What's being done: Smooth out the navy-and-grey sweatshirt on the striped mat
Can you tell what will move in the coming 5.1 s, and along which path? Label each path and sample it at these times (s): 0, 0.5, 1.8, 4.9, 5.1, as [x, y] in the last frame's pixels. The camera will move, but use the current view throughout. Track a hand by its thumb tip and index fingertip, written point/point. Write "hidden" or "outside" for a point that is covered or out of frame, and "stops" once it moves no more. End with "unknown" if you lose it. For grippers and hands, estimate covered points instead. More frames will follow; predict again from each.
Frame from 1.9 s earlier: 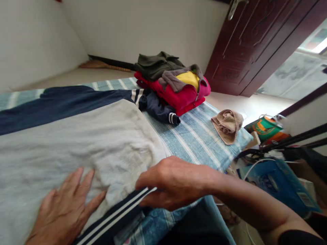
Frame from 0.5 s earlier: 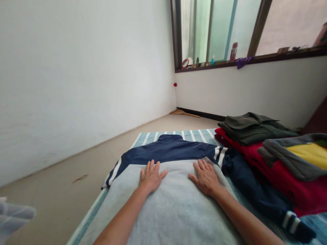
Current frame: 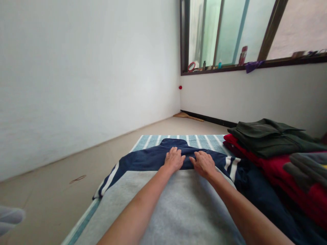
left hand: [184, 156]/[181, 154] [183, 151]/[180, 150] [176, 147]/[172, 148] [158, 141]/[160, 142] [159, 142]/[160, 143]
right hand: [191, 159]/[195, 159] [195, 161]/[201, 155] [183, 147]/[182, 147] [185, 140]/[187, 142] [183, 142]/[184, 144]

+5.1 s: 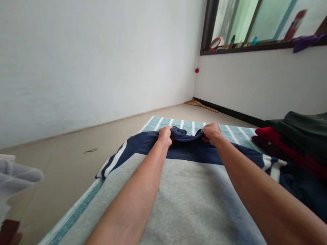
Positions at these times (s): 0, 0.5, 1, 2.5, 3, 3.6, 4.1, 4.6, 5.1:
left hand: [172, 124]/[173, 126] [199, 138]/[194, 136] [199, 140]/[193, 142] unknown
right hand: [200, 128]/[202, 130] [206, 130]/[203, 133] [207, 129]/[206, 131] [204, 133]/[205, 132] [204, 145]/[203, 141] [212, 145]/[209, 141] [212, 142]/[208, 141] [200, 139]/[196, 137] [186, 134]/[185, 129]

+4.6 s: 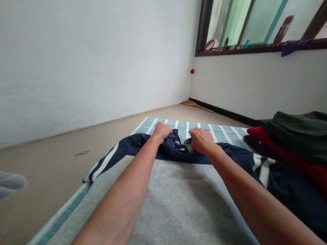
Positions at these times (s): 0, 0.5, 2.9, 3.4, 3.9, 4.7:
right hand: [194, 140]/[190, 138] [179, 135]/[179, 130] [187, 138]/[187, 139] [186, 129]/[187, 129] [194, 132]/[197, 134] [196, 135]/[196, 134]

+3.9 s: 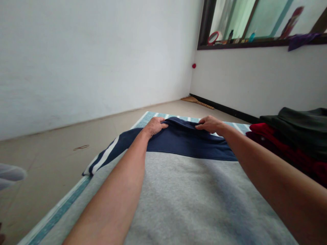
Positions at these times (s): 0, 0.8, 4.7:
navy-and-grey sweatshirt: [179, 180] [178, 179] [179, 190]
left hand: [167, 126]/[170, 125] [167, 126]/[168, 123] [156, 221]/[145, 184]
right hand: [196, 127]/[199, 130] [197, 131]/[198, 129] [206, 240]/[208, 202]

